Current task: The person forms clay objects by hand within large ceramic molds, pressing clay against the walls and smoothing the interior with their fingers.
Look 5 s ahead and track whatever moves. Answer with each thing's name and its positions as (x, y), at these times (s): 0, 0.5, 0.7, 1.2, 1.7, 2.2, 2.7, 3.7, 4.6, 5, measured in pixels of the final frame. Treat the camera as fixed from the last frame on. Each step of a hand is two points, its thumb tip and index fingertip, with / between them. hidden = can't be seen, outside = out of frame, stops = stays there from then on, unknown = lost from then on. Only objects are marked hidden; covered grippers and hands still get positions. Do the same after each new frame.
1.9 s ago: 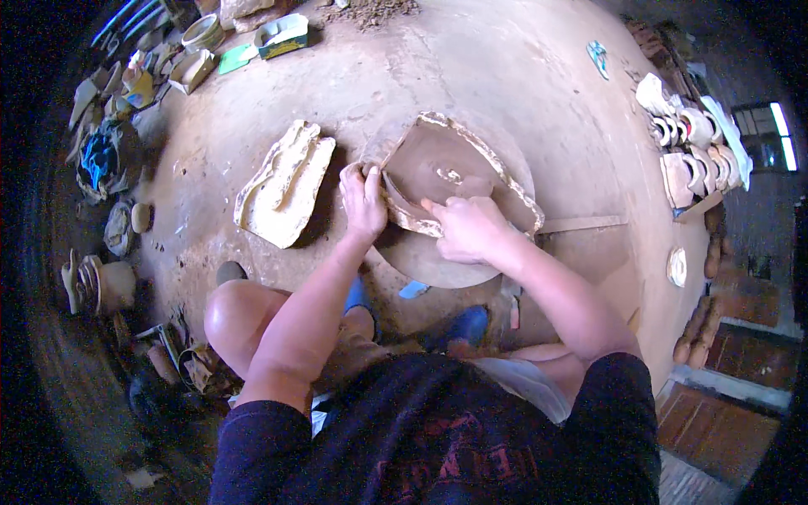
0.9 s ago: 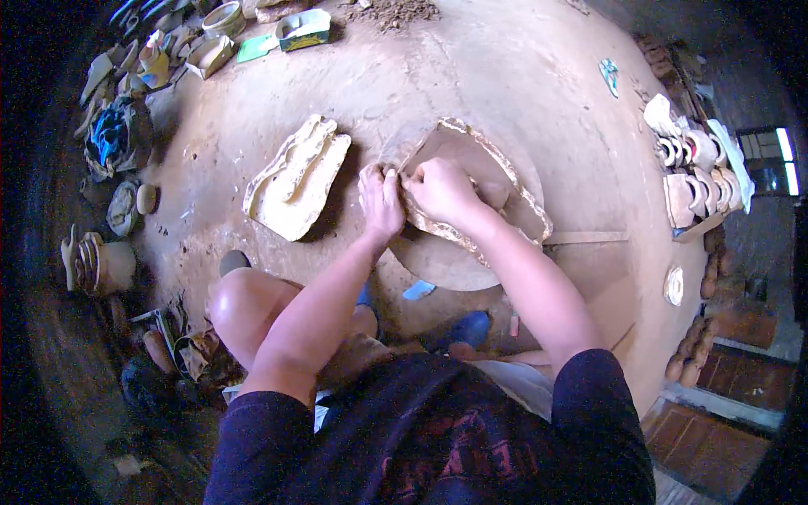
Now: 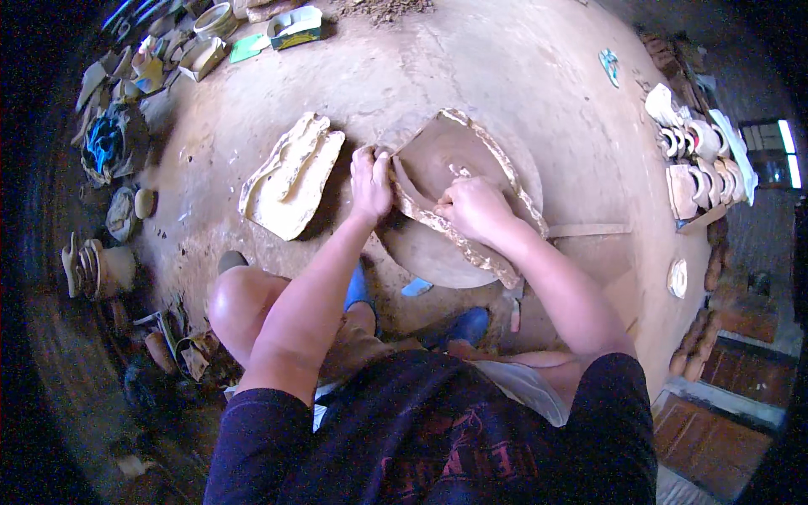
large clay-lined plaster mold: (465, 189) (466, 188) (465, 188) (465, 198) (457, 193) (465, 193) (473, 195) (485, 186) stops
lump of brown clay: (490, 193) (490, 193) (490, 193) (490, 193) (490, 193) (490, 193) (490, 193) (503, 192) (475, 251) (479, 290)
left hand: (388, 158)/(384, 151) (385, 151)/(379, 147) (382, 146)/(379, 143) (381, 144)/(377, 139) (366, 152)/(369, 137) (378, 177)/(378, 158) (384, 205)/(378, 193) (380, 197)/(400, 199) (456, 202)/(468, 198) (451, 223)/(496, 263)
right hand: (445, 210)/(451, 209) (468, 237)/(474, 235) (475, 249)/(478, 245) (490, 273)/(494, 264) (496, 291)/(503, 279) (468, 279)/(486, 239) (447, 267)/(455, 219) (490, 204)/(516, 171) (487, 310)/(517, 245) (468, 315)/(489, 264)

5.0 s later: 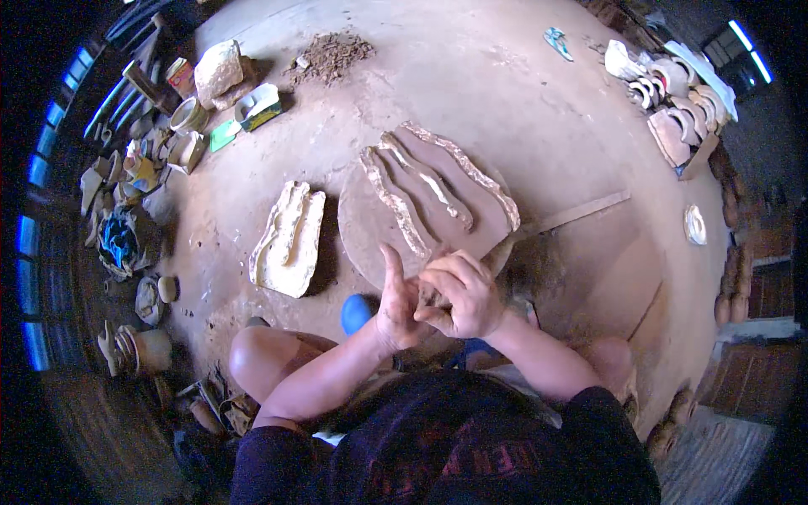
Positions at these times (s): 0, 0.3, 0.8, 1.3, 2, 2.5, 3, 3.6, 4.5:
lump of brown clay: (431, 294) (447, 305) (480, 301) (475, 253) (383, 173) (364, 194) hidden hidden (431, 250)
left hand: (390, 244)/(451, 267) (436, 265)/(461, 313) (469, 304)/(458, 291) (465, 256)/(461, 242) (354, 149)/(361, 153) (335, 176)/(343, 170) (389, 213)/(428, 190) (390, 244)/(412, 171) (431, 253)/(427, 185)
right hand: (416, 318)/(430, 268) (432, 304)/(454, 288) (462, 319)/(469, 295) (531, 284)/(510, 306) (625, 301)/(624, 314) (618, 222)/(607, 203) (424, 292)/(415, 199) (457, 247)/(452, 197) (481, 208)/(434, 184)

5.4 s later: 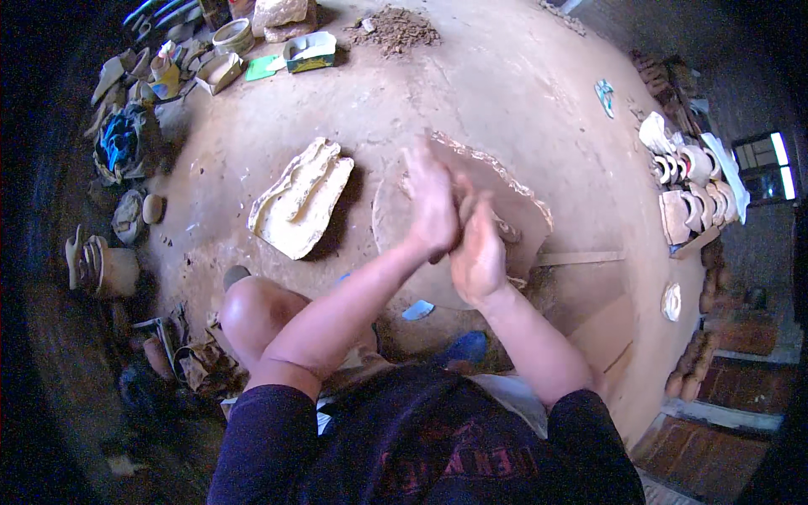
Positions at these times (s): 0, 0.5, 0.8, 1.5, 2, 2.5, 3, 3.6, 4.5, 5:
large clay-lined plaster mold: (495, 202) (482, 207) (482, 205) (483, 202) (480, 202) (480, 204) (481, 204) (481, 204) (479, 209) (478, 212)
lump of brown clay: (463, 199) (409, 164) (410, 171) (408, 176) (406, 174) (402, 172) (406, 171) (406, 168) (404, 165) (405, 160)
left hand: (456, 175)/(427, 136) (403, 168)/(402, 166) (405, 169)/(405, 166) (422, 177)/(410, 166) (421, 174)/(410, 164) unknown
right hand: (484, 198)/(453, 178) (428, 174)/(432, 166) (420, 177)/(424, 172) (430, 194)/(438, 194) (440, 204)/(446, 202) (448, 213)/(455, 211) (462, 222)/(469, 221) (470, 232)/(478, 231) (478, 258)/(483, 254) (487, 269)/(491, 265)

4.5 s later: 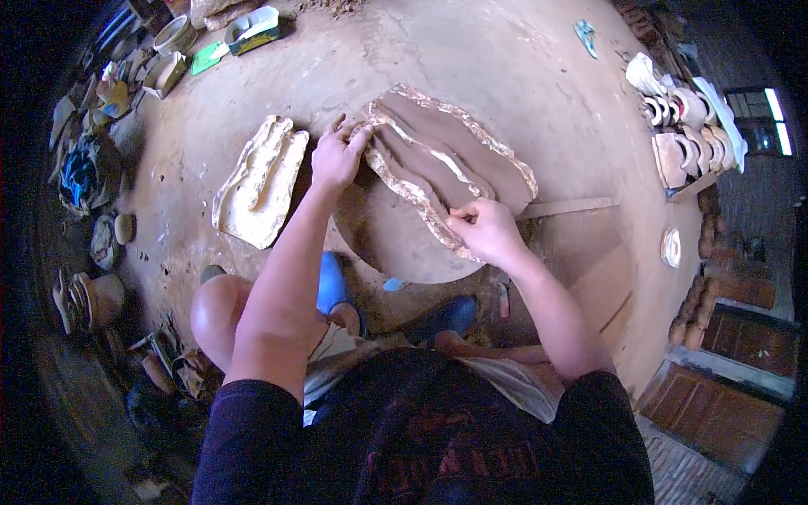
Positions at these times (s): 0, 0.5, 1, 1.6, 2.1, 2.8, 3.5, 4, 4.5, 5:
large clay-lined plaster mold: (448, 167) (448, 170) (449, 173) (452, 173) (453, 173) (445, 164) (447, 154) stops
round turntable: (423, 205) (423, 205) (423, 205) (423, 205) (423, 205) (434, 199) (440, 188) (433, 180) (425, 184) (428, 192)
left hand: (369, 129)/(359, 127) (370, 125)/(360, 126) (367, 124)/(359, 121) (365, 125)/(356, 120) (361, 133)/(351, 127) (351, 153)/(342, 146) (360, 187)/(352, 169) (372, 195)/(360, 173) (360, 186)/(358, 171) (352, 155)/(352, 149)
right hand: (451, 223)/(457, 218) (463, 235)/(468, 229) (483, 248)/(483, 236) (495, 253)/(495, 242) (507, 253)/(507, 249) (495, 255)/(503, 214) (457, 217)/(464, 177) (415, 211)/(420, 179) (377, 161)/(363, 162) (379, 153)/(384, 149)

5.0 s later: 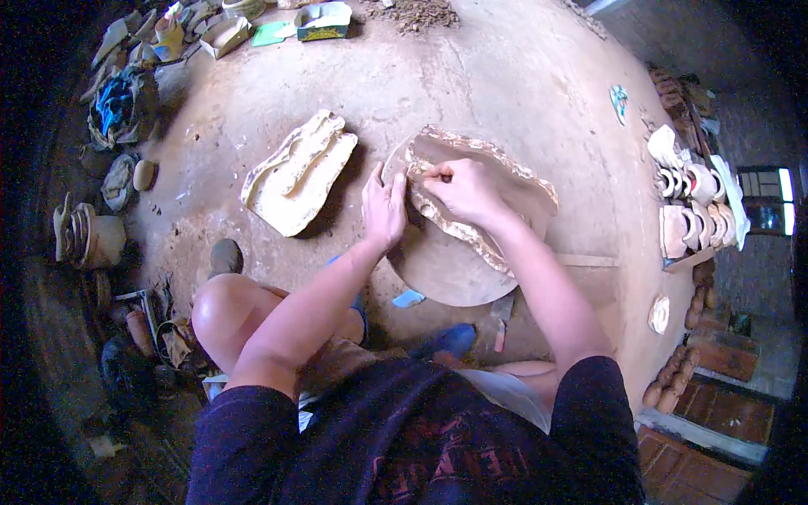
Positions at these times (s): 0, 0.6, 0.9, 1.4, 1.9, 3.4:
large clay-lined plaster mold: (486, 196) (486, 197) (484, 199) (482, 199) (481, 202) (449, 193)
left hand: (403, 177)/(400, 169) (422, 175)/(409, 163) (423, 174)/(411, 162) (421, 170)/(406, 160) (419, 162)/(410, 155) (379, 162)/(386, 145)
right hand: (430, 183)/(433, 180) (439, 199)/(446, 196) (444, 205)/(451, 201) (458, 216)/(465, 214) (482, 252)/(489, 247) (553, 317)/(555, 314)

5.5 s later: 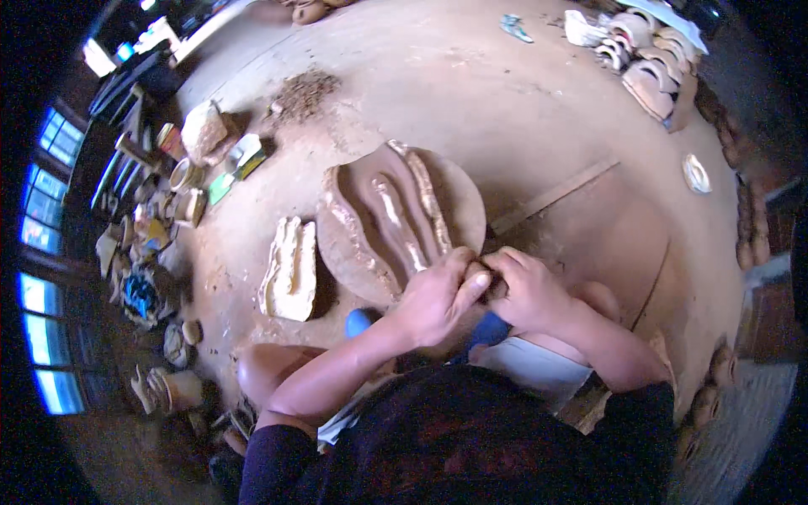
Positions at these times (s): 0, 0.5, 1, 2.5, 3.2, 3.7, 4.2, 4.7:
lump of brown clay: (484, 274) (533, 258) (435, 218) hidden (420, 267) (400, 275) (391, 242) (379, 222)
left hand: (485, 282)/(471, 265) (520, 258)/(511, 199) (431, 224)/(430, 205) (485, 278)/(438, 192) (381, 244)/(400, 196) (373, 249)/(381, 205) (373, 234)/(380, 199) (358, 208)/(335, 185)
right hand: (483, 301)/(486, 266) (535, 245)/(528, 241) (622, 236)/(616, 250) (506, 224)/(461, 189) (460, 240)/(420, 202) (430, 238)/(402, 208) (419, 212)/(393, 201) (390, 198)/(366, 196)

